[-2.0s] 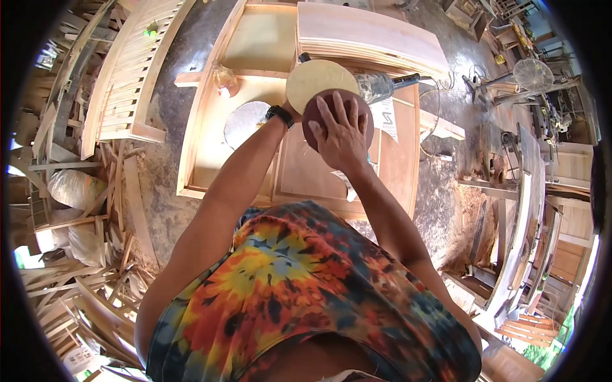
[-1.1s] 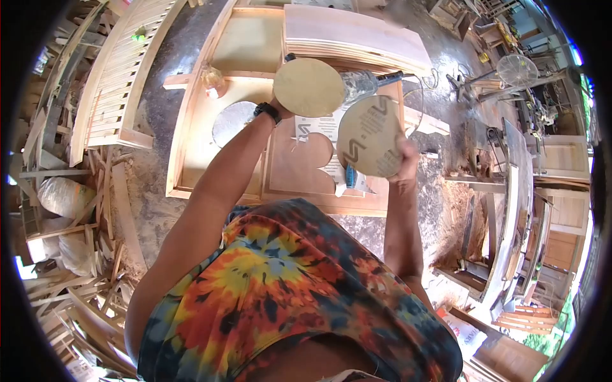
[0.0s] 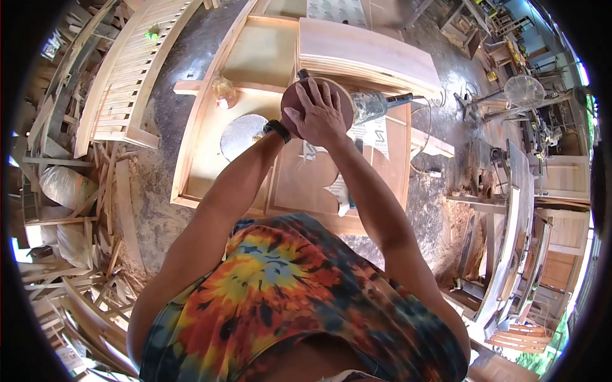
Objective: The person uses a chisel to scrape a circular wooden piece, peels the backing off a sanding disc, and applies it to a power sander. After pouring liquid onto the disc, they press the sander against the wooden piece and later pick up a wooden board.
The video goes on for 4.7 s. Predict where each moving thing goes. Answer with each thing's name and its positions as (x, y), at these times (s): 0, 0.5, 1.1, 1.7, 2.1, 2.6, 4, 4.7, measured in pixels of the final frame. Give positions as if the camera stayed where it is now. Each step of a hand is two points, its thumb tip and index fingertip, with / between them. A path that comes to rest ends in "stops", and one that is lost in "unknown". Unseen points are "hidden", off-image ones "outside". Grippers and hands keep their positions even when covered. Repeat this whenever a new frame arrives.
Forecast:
maroon sanding disc with printed back: (317, 109) (335, 143) (397, 148) (321, 105) (306, 98) (327, 112) (310, 133) (382, 184)
grey power sander with yellow pad: (361, 106) (345, 104) (345, 106) hidden hidden hidden hidden (346, 108)
right hand: (289, 112)/(302, 86) (311, 163)/(321, 122) (435, 153)/(420, 133) (306, 112)/(302, 87) (282, 91)/(295, 66) (305, 108)/(324, 77) (285, 137)/(304, 95) (398, 182)/(393, 156)

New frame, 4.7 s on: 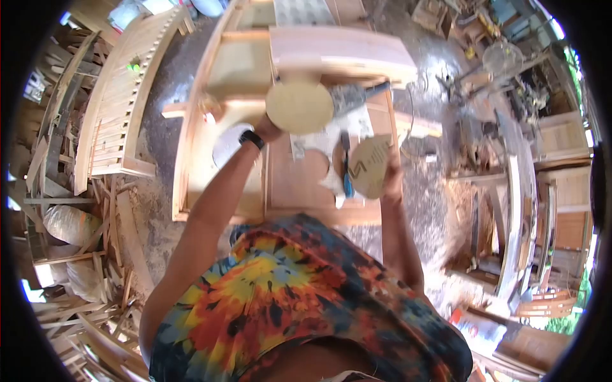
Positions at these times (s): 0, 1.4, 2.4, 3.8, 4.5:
maroon sanding disc with printed back: (370, 166) (318, 184) (318, 184) hidden hidden
left hand: (292, 120)/(291, 104) (257, 192)/(259, 193) (354, 254)/(352, 250) (401, 375)/(396, 375) outside
right hand: (385, 160)/(376, 137) (332, 238)/(332, 233) (382, 234)/(388, 222) (317, 293)/(316, 290) (277, 358)/(272, 354)

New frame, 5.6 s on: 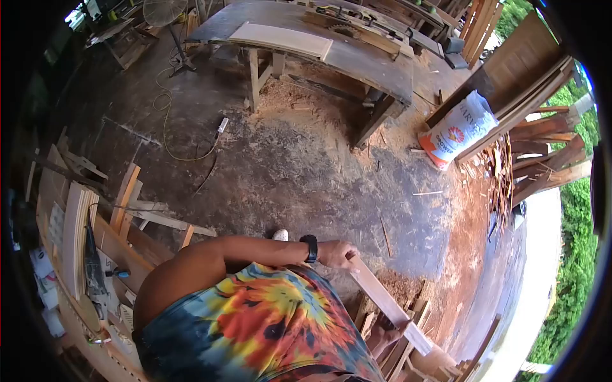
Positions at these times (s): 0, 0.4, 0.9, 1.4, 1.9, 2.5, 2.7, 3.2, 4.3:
long narrow wooden board: (387, 304) (359, 175) (320, 48) (292, 17) (273, 13) stops
orange angle grinder with maroon disc: hidden (331, 13) (331, 13) (331, 13) (331, 13) (331, 13) (331, 13) (333, 8) outside
left hand: (355, 273)/(354, 259) (322, 166)/(331, 130) (305, 65)/(305, 48) (277, 26)/(277, 18) (264, 12)/(266, 7) (272, 6)/outside outside outside outside
right hand: (410, 321)/(402, 312) (390, 190)/(381, 190) (316, 50)/(319, 54) (287, 15)/(291, 20) (274, 5)/(271, 11) outside/(313, 3) (332, 14)/(335, 14) (334, 11)/(339, 10) outside

